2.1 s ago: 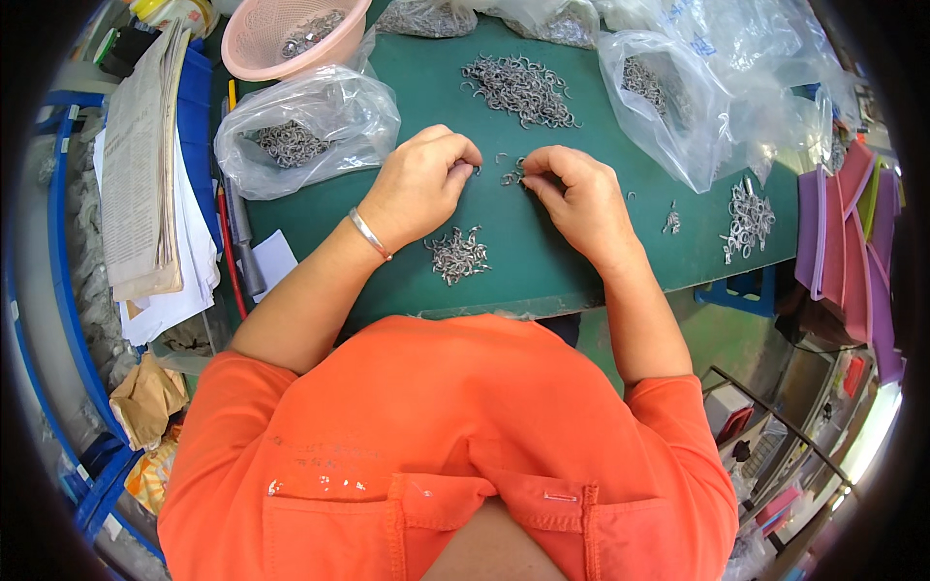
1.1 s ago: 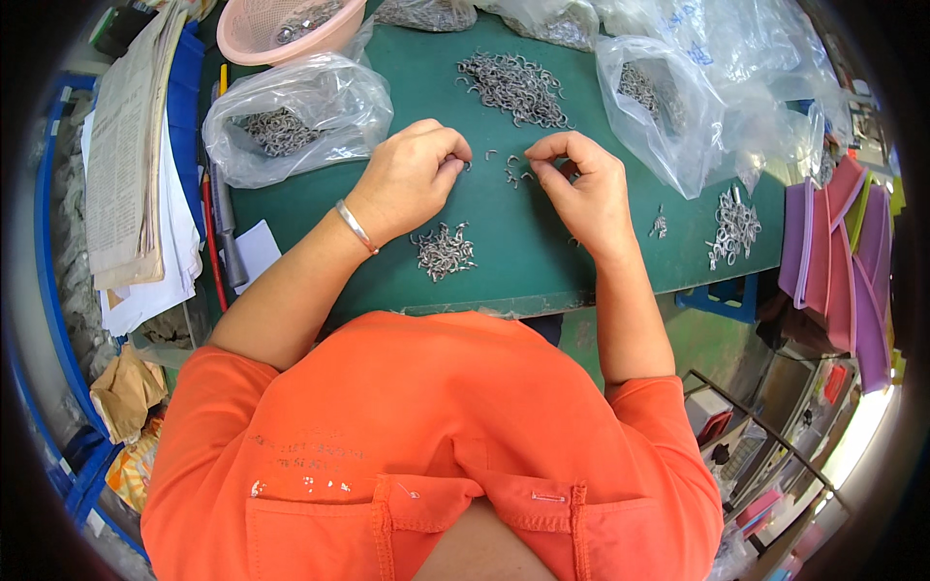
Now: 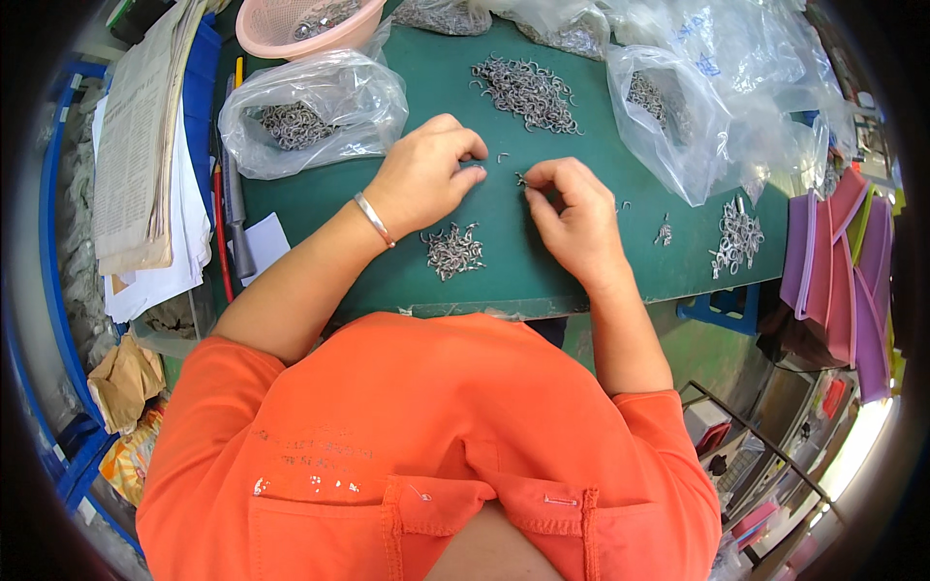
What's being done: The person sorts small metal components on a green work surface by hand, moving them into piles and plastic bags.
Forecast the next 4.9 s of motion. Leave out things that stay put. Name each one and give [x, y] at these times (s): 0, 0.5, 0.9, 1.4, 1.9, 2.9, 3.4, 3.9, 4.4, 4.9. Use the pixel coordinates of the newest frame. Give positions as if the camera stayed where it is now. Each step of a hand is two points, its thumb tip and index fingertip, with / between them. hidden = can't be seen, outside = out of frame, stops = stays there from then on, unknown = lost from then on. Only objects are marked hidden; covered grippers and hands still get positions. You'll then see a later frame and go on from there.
left hand: [471, 166]/[473, 158] [468, 177]/[471, 171] [458, 210]/[464, 206] [488, 167]/[491, 161] outside [467, 185]/[481, 171] [473, 185]/[481, 172] [481, 198]/[486, 189] [479, 191]/[490, 182] [484, 208]/[500, 198]
right hand: [534, 190]/[536, 178] [517, 198]/[521, 186] [511, 218]/[498, 210] [534, 216]/[521, 205] [568, 145]/[560, 124] [536, 186]/[526, 169] [516, 203]/[513, 188] [516, 201]/[515, 187] [538, 219]/[541, 212] [542, 204]/[548, 198]

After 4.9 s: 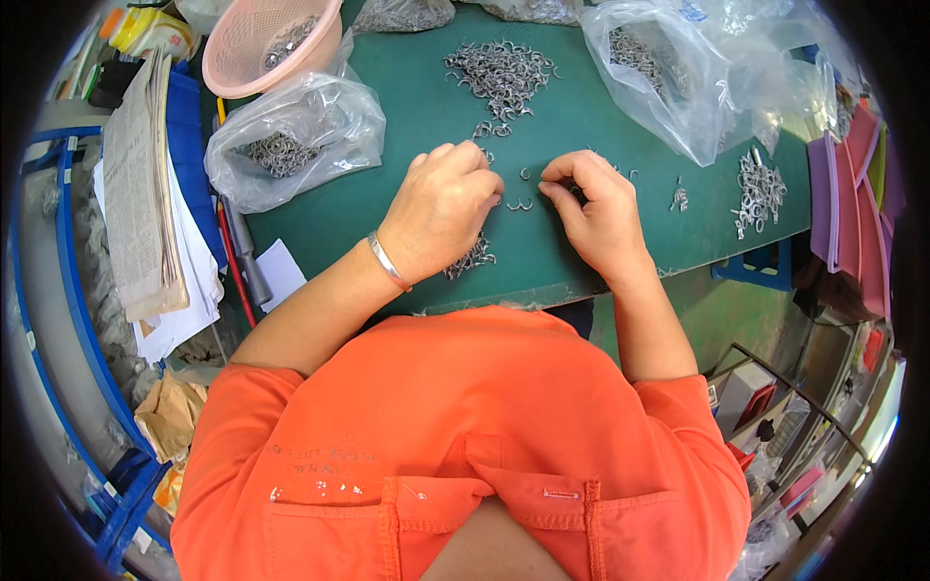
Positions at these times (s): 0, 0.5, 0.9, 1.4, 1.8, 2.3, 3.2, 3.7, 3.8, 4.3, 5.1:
left hand: [485, 199]/[499, 187] [505, 194]/[510, 191] [454, 148]/[463, 139] [457, 186]/[461, 168] [450, 191]/[454, 171] [458, 193]/[461, 175] [442, 181]/[449, 165] [442, 179]/[448, 172] [442, 179]/[448, 172] [445, 182]/[456, 170] [437, 174]/[448, 162]
right hand: [544, 186]/[549, 179] [570, 181]/[572, 177] [514, 214]/[505, 199] [510, 209]/[500, 194] [503, 181]/[503, 175] [499, 178]/[492, 167] [471, 186]/[469, 179] [484, 179]/[485, 174] [488, 175]/[490, 171] [496, 169]/[492, 165] [467, 194]/[458, 190]

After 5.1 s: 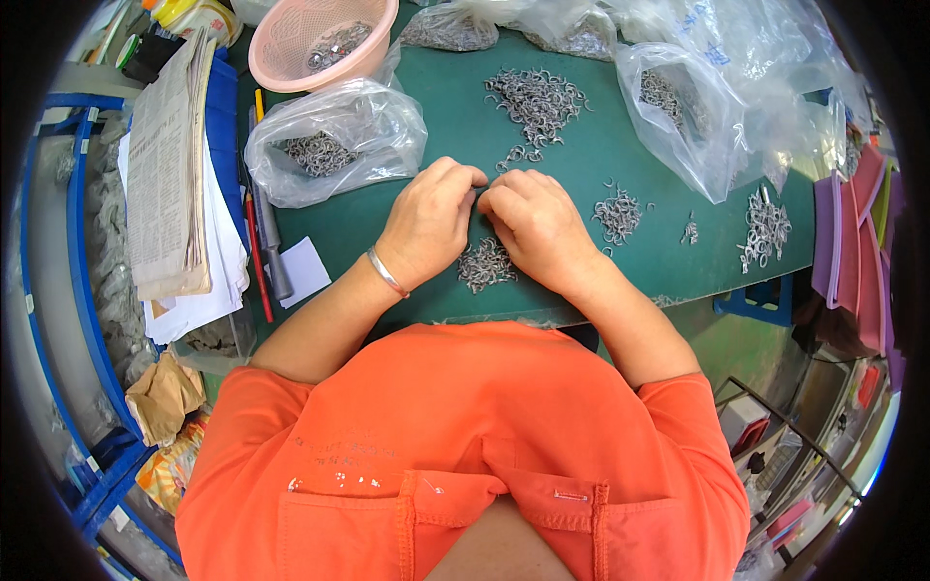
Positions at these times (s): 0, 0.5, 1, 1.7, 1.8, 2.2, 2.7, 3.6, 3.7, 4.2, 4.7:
left hand: [468, 191]/[480, 181] [476, 194]/[486, 184] [507, 207]/[506, 201] [487, 229]/[490, 226] [483, 241]/[488, 236] [498, 205]/[507, 193] [485, 184]/[494, 176] [485, 184]/[489, 175] [486, 185]/[489, 174] [489, 203]/[493, 190] [480, 197]/[485, 180]
right hand: [495, 213]/[487, 208] [600, 217]/[595, 207] [565, 214]/[561, 202] [553, 198]/[544, 172] [541, 198]/[533, 173] [550, 189]/[547, 168] [532, 206]/[528, 191] [520, 190]/[517, 173] [543, 193]/[541, 180] [550, 178]/[530, 158] [518, 186]/[513, 171]

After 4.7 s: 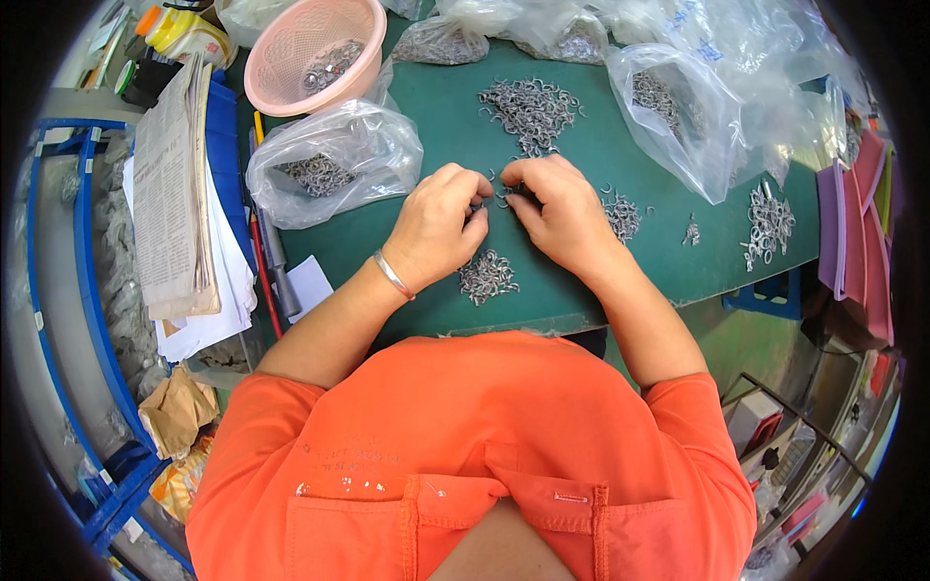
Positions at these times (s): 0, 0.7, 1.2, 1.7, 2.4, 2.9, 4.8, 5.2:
left hand: [479, 209]/[484, 192] [487, 200]/[493, 188] [474, 203]/[478, 184] [474, 196]/[481, 168] unknown
right hand: [517, 196]/[510, 182] [522, 213]/[519, 205] [507, 216]/[502, 205] [590, 218]/[584, 206] [540, 193]/[539, 185] [529, 182]/[526, 166] [527, 198]/[521, 183] [566, 181]/[553, 170]

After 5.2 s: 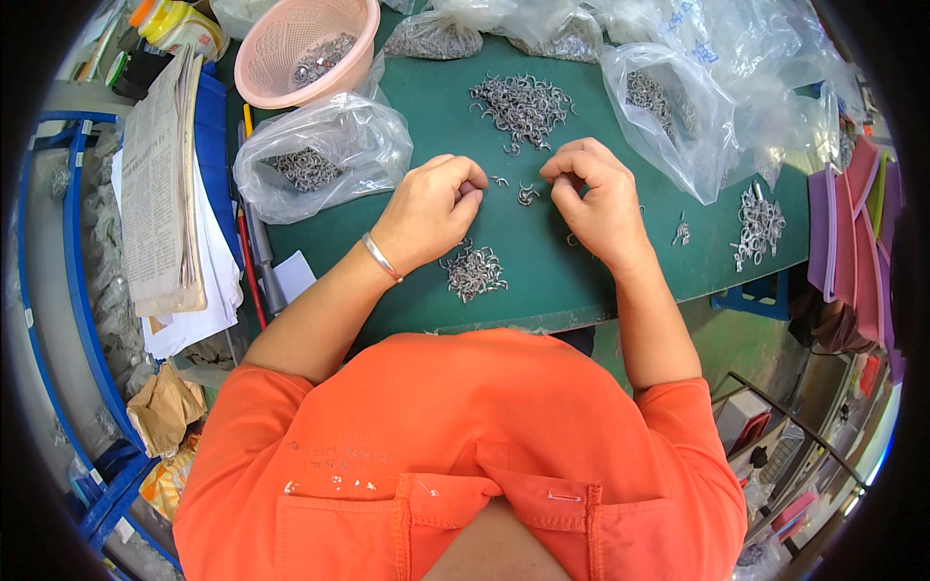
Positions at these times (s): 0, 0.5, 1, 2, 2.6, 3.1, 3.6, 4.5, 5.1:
right hand: [557, 179]/[544, 168] [541, 193]/[533, 187] [570, 184]/[561, 176] [538, 182]/[535, 178] [578, 168]/[576, 160] [575, 201]/[559, 191] [530, 208]/[529, 198] [506, 207]/[507, 202] [509, 255]/[505, 247]

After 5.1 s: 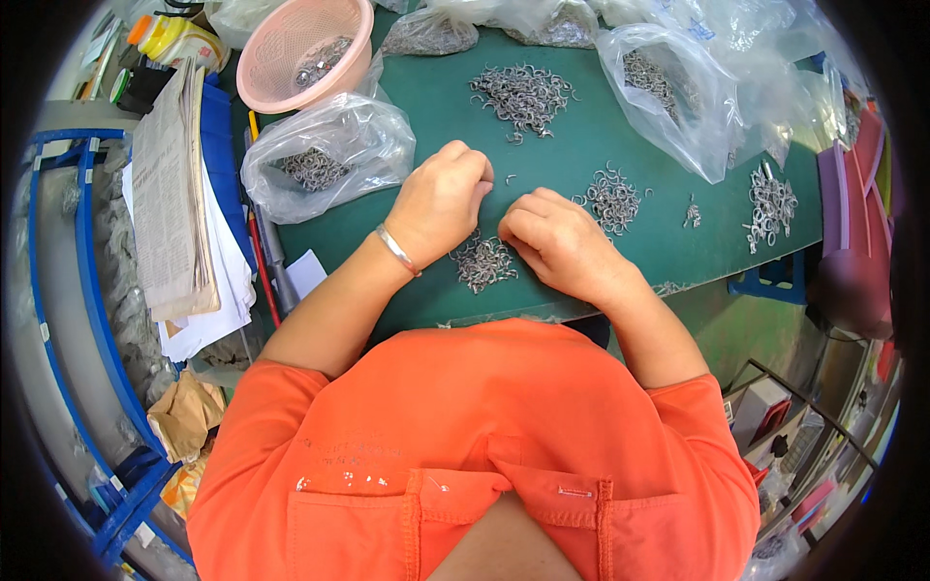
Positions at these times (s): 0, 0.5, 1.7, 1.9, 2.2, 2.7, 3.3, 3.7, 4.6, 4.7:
left hand: [482, 185]/[483, 175] [456, 241]/[466, 238] [476, 169]/[489, 142] [477, 172]/[487, 152] [478, 177]/[481, 163] [480, 194]/[490, 183] [485, 192]/[489, 183] [473, 210]/[490, 201] [465, 174]/[481, 127] [469, 174]/[482, 125]
right hand: [516, 244]/[512, 236] [526, 226]/[499, 215] [577, 180]/[569, 174] [540, 180]/[524, 170] [530, 188]/[523, 173] [524, 222]/[514, 218] [546, 169]/[535, 143] [527, 220]/[500, 201] [549, 169]/[533, 139] [541, 173]/[532, 146]

